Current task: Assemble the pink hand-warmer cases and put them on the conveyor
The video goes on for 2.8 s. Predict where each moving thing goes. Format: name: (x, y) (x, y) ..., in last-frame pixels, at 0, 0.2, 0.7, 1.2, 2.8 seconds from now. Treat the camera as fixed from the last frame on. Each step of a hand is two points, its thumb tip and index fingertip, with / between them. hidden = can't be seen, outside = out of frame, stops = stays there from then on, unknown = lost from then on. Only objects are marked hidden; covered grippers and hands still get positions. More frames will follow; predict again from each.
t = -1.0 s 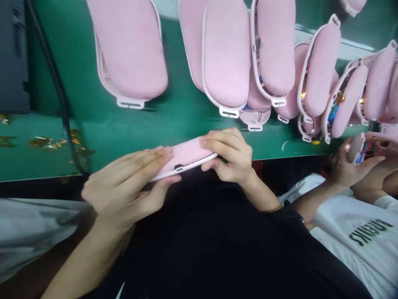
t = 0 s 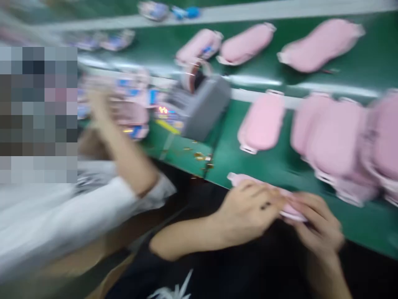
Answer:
pink hand-warmer case: (271, 197) (264, 196) (281, 208) (249, 245) hidden
left hand: (277, 210)/(282, 204) (269, 204)/(284, 207) (282, 242)/(278, 216) (247, 254)/(256, 239) (245, 164)/(246, 145)
right hand: (282, 215)/(282, 208) (283, 219)/(281, 207) (284, 230)/(299, 230) (253, 255)/(254, 237) unknown

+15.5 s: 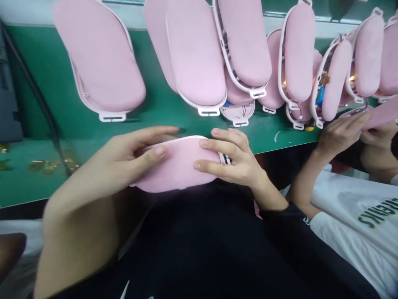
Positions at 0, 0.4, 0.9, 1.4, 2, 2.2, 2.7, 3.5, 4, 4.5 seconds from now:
pink hand-warmer case: (179, 164) (178, 162) (178, 159) (176, 164) (169, 157) (177, 156) outside outside stops
pink hand-warmer case: hidden hidden hidden hidden hidden hidden outside outside (146, 186) (152, 184)
left hand: (171, 156)/(176, 134) (185, 173)/(191, 158) (170, 177)/(167, 158) (150, 179)/(153, 168) (179, 166)/(189, 160) (186, 166)/(190, 158) (141, 144)/(135, 125) (149, 142)/(129, 118) unknown
right hand: (204, 163)/(195, 160) (202, 171)/(201, 161) (199, 171)/(192, 152) (189, 177)/(185, 159) (204, 169)/(197, 159) (201, 171)/(193, 155) outside outside (93, 251)/(77, 141) (148, 147)/(164, 140)

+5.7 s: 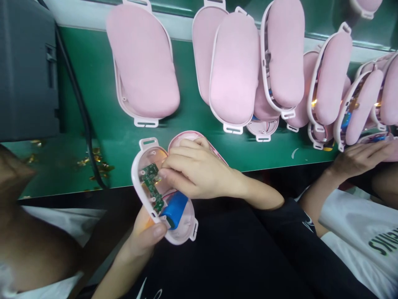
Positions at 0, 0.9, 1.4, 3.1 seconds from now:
pink hand-warmer case: (167, 191) (169, 188) (167, 187) (162, 201)
left hand: (154, 219)/(172, 181) (165, 223)/(176, 185) (167, 221)/(179, 180) (131, 221)/(184, 197)
right hand: (157, 171)/(166, 174) (159, 174)/(169, 180) (157, 178)/(169, 187) (171, 175)/(170, 172)

